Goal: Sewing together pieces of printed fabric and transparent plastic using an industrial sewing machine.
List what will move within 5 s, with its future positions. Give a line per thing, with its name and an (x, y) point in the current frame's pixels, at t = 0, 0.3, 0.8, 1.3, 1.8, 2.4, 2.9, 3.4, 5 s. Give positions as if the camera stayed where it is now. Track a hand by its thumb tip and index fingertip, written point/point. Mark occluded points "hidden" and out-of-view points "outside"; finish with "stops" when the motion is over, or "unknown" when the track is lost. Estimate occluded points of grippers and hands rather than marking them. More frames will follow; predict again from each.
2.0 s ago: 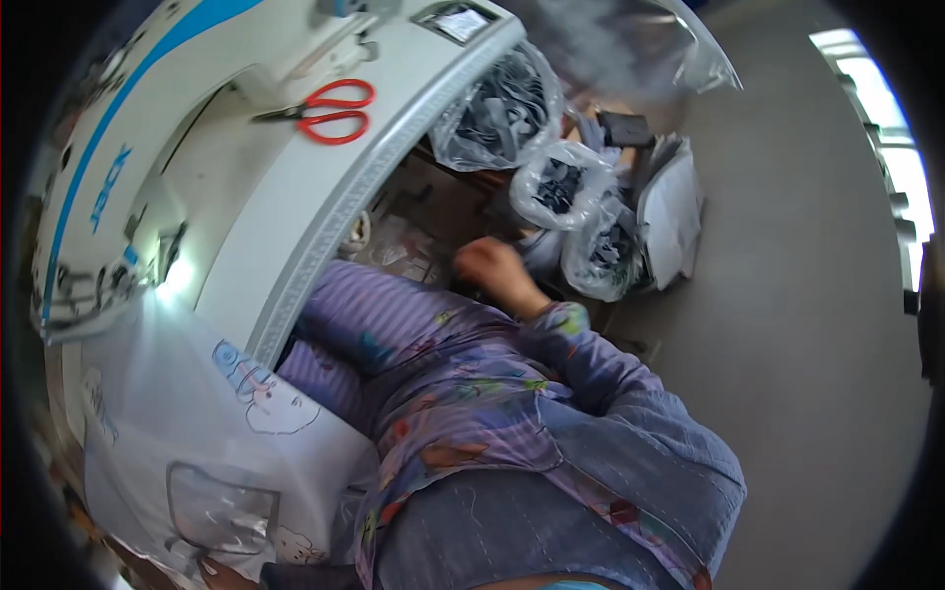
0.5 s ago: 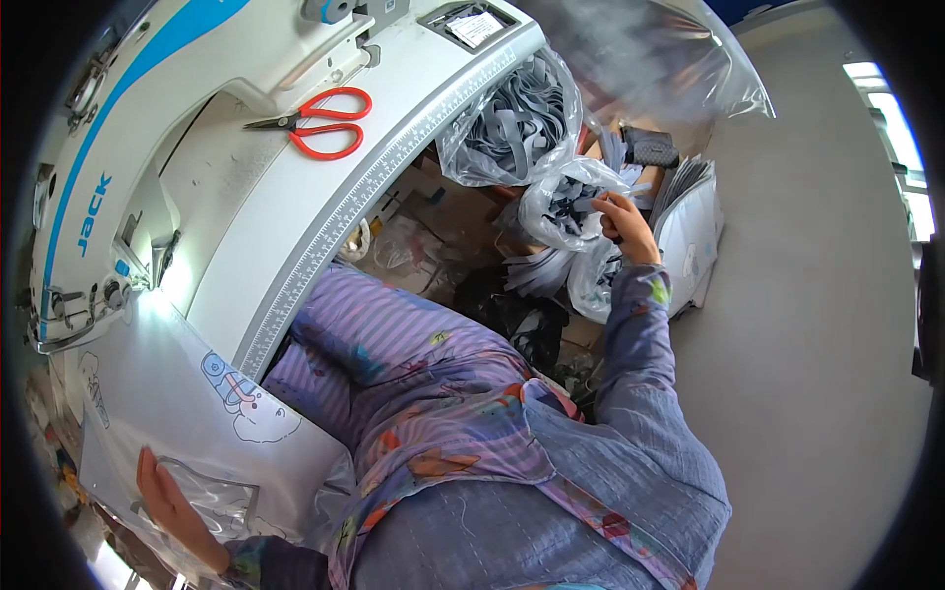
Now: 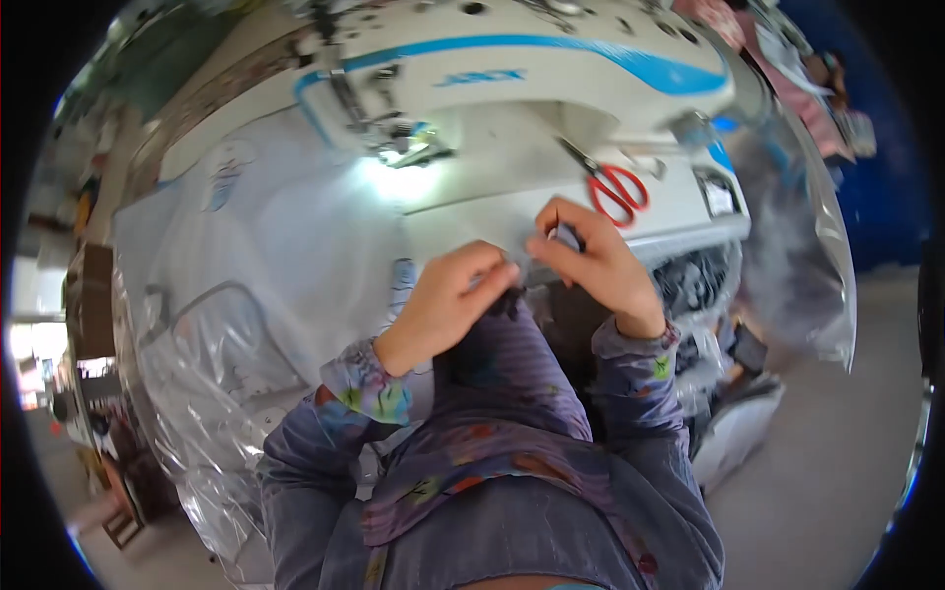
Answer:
large printed fabric cover with clear plastic: (244, 317) (244, 317) (244, 317) (244, 317) (235, 321) (229, 318) (222, 293) (229, 269) (229, 300)
short gray strap with black clip: (509, 295) (370, 224) (376, 234) (382, 232) (376, 210) (320, 214) (323, 188) (327, 161) (327, 161)
gray strap with black buckle: (565, 236) (480, 178) (504, 171) stops
small white label: hidden hidden hidden hidden hidden hidden hidden (712, 191) (438, 248)
left hand: (502, 282)/(503, 268) (398, 227)/(414, 234) (408, 245)/(398, 258) (407, 243)/(407, 236) (389, 237)/(387, 217) (393, 230)/(387, 207) (381, 202)/(376, 179) (367, 219)/(371, 208) (431, 234)/(438, 251)
right hand: (538, 241)/(540, 239) (473, 186)/(486, 169) (420, 217)/(417, 226) (420, 214)/(419, 222) (402, 212)/(418, 213) (425, 200)/(401, 191) (451, 198)/(442, 181) (706, 200)/(713, 204) (466, 216)/(463, 196)

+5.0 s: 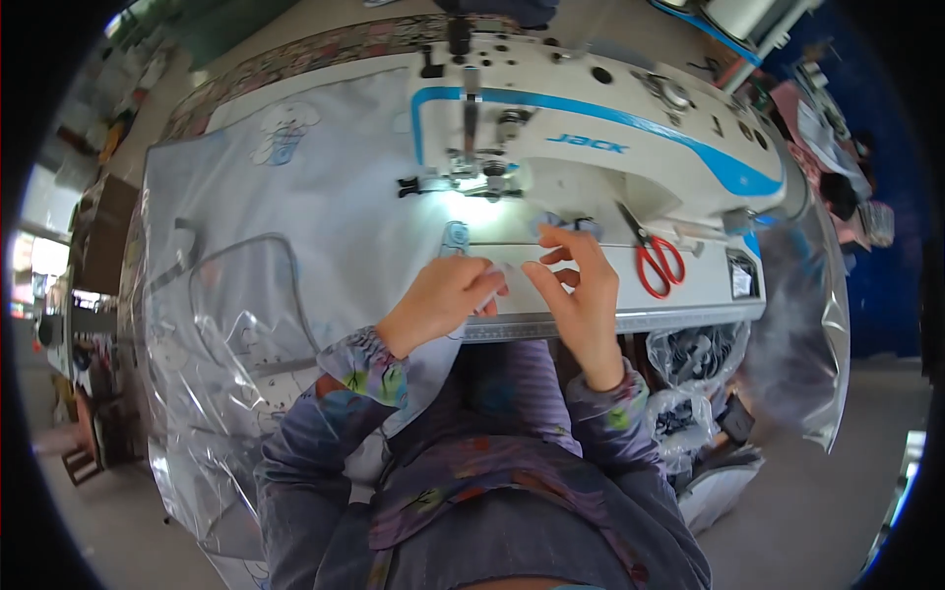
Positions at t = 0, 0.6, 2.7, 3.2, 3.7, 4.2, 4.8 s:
large printed fabric cover with clear plastic: (273, 280) (265, 279) (270, 308) (261, 297) (262, 271) (256, 285) (265, 292)
small white label: (498, 283) (451, 208) hidden hidden hidden hidden hidden
left hand: (497, 269)/(496, 285) (435, 230)/(433, 201) (234, 443)/(215, 435) (208, 448)/(195, 436) (196, 405)/(194, 402) (216, 373)/(205, 359) (232, 417)/(208, 407)
right hand: (536, 262)/(538, 243) (466, 208)/(473, 208) (489, 274)/(480, 242) (461, 231)/(462, 203) (458, 249)/(463, 214) (452, 260)/(458, 219) (457, 269)/(460, 227)

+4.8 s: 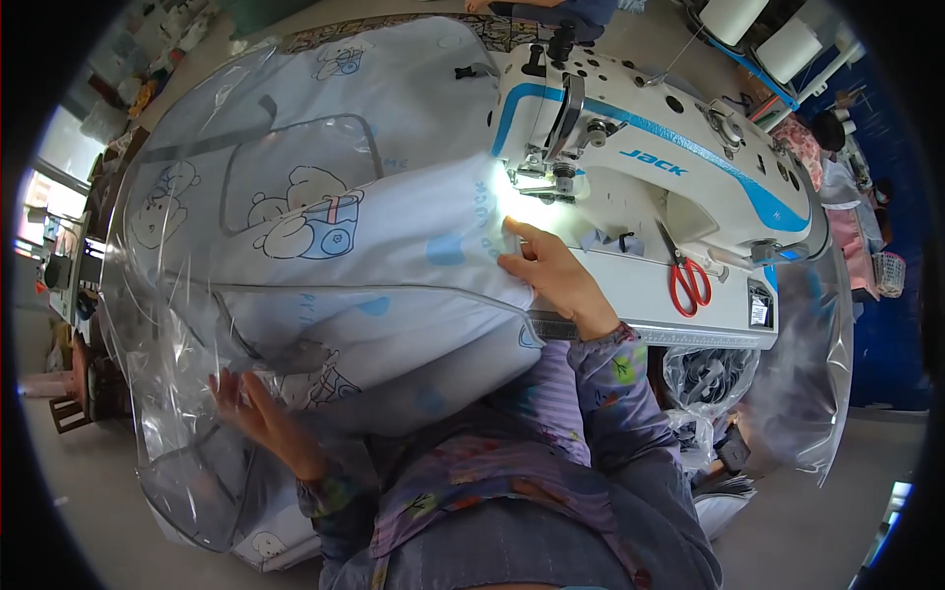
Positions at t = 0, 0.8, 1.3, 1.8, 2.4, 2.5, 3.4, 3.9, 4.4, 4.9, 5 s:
large printed fabric cover with clear plastic: (303, 258) (308, 264) (309, 226) (325, 207) (332, 187) (342, 191) (322, 198) (311, 185) (305, 188) (310, 198) (309, 200)
left hand: (248, 382)/(222, 368) (266, 319)/(271, 317) (203, 342)/(226, 355) (187, 286)/(207, 283) (280, 71)/(280, 93) (320, 88)/(311, 110) (458, 317)/(473, 294) (432, 250)/(448, 243) (455, 230)/(465, 217) (490, 224)/(490, 217) (492, 225)/(502, 211)
right hand: (503, 262)/(507, 223) (498, 286)/(506, 239) (514, 279)/(513, 241) (523, 252)/(509, 232) (524, 224)/(508, 204) (527, 222)/(511, 203) (529, 214)/(519, 204) (530, 222)/(517, 205) (531, 226)/(514, 203) (391, 377)/(377, 350) (359, 371)/(347, 347)

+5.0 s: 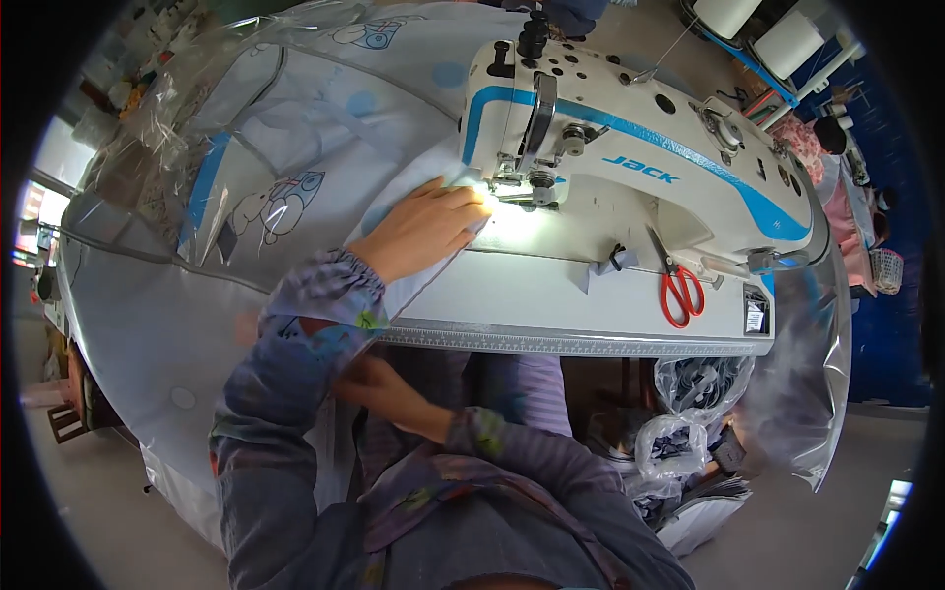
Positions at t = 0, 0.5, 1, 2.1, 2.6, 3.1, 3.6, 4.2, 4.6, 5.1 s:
large printed fabric cover with clear plastic: (266, 229) (261, 233) (262, 248) (300, 244) (307, 229) (349, 261) (187, 235) stops
gray fabric flap with puppy print: hidden hidden hidden hidden (699, 528) (704, 524) (692, 498) (350, 313) (332, 307) (343, 325)
left hand: (469, 236)/(480, 220) (471, 241)/(488, 220) (488, 247)/(493, 215) (225, 260)/(213, 239) (234, 253)/(226, 232) (305, 237)/(304, 200) (549, 507)/(596, 458) (295, 228)/(301, 193) (483, 258)/(488, 235) (484, 257)/(483, 230)
right hand: (337, 390)/(326, 364) (342, 405)/(332, 376) (435, 437)/(419, 406) (586, 291)/(590, 266) (680, 489)/(684, 487) (692, 548)/(686, 551) (572, 563)/(597, 519) (448, 295)/(464, 248) (450, 400)/(474, 376) (463, 410)/(453, 393)

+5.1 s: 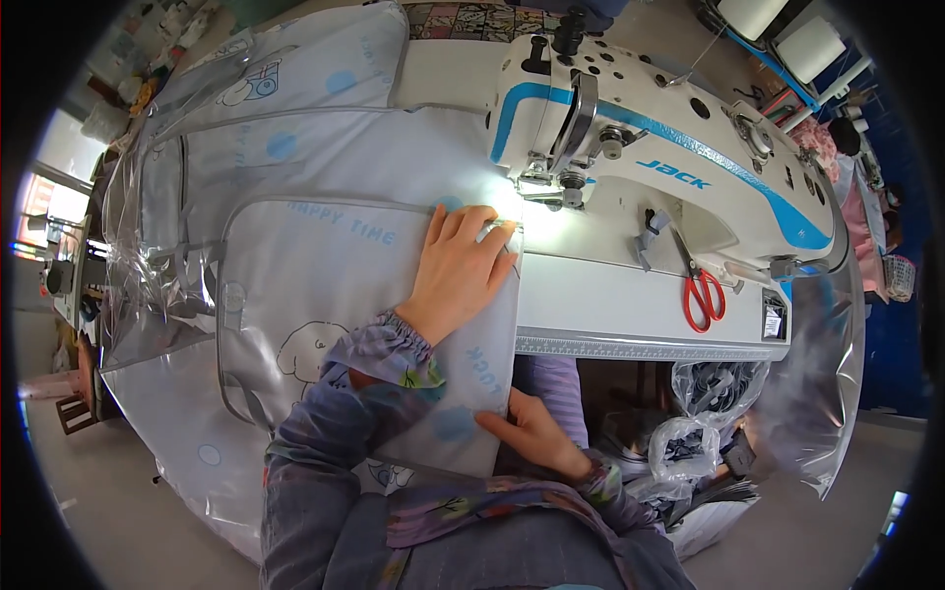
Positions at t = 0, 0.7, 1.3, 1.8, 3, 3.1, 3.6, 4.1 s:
large printed fabric cover with clear plastic: (204, 236) (210, 228) (307, 154) (339, 141) (230, 193) (232, 193) (227, 199) (223, 206)
gray fabric flap with puppy print: (366, 324) (367, 310) (398, 285) (440, 291) (375, 283) stops
long gray webbing strap: hidden hidden hidden hidden (435, 169) (426, 171) (414, 165) (409, 165)
left hand: (509, 256)/(509, 228) (509, 242)/(503, 214) (485, 213)/(486, 188) (530, 309)/(553, 283) (488, 239)/(507, 216) (484, 239)/(501, 217) (489, 240)/(505, 209) (501, 235)/(512, 208)
right hand: (485, 410)/(475, 393) (540, 231)/(523, 212) (580, 371)/(581, 367) (733, 367)/(729, 370) (545, 229)/(553, 222) (544, 234)/(544, 224) (540, 237)/(522, 213) (536, 225)/(531, 209)

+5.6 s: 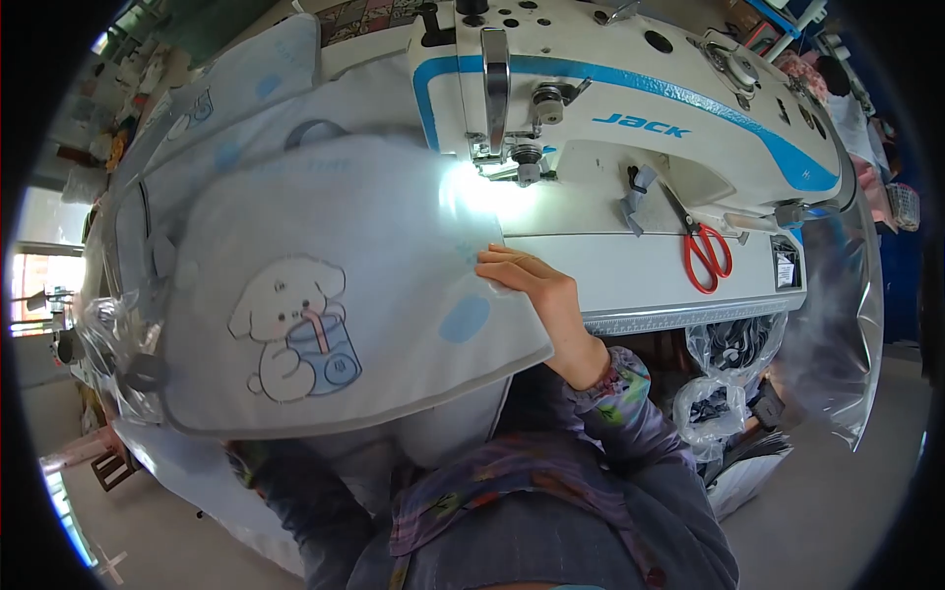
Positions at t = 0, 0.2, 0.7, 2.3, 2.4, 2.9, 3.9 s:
large printed fabric cover with clear plastic: (162, 214) (154, 209) (228, 349) (258, 282) (258, 282) (258, 282) (257, 273)
gray fabric flap with puppy print: (340, 295) (327, 265) (312, 216) (324, 154) stops
long gray webbing strap: (317, 128) (317, 128) (317, 128) (481, 175) (486, 183) (489, 209) (480, 182)
left hand: (244, 368)/(248, 354) (227, 352)/(228, 337) (206, 307)/(203, 290) (448, 207)/(450, 207) (463, 235)/(466, 234) (465, 203)/(460, 191) (471, 227)/(482, 204)
right hand: (493, 303)/(484, 268) (496, 292)/(479, 261) (508, 291)/(481, 262) (511, 205)/(497, 202) (507, 192)/(491, 197) (507, 212)/(517, 217) (517, 206)/(508, 193)

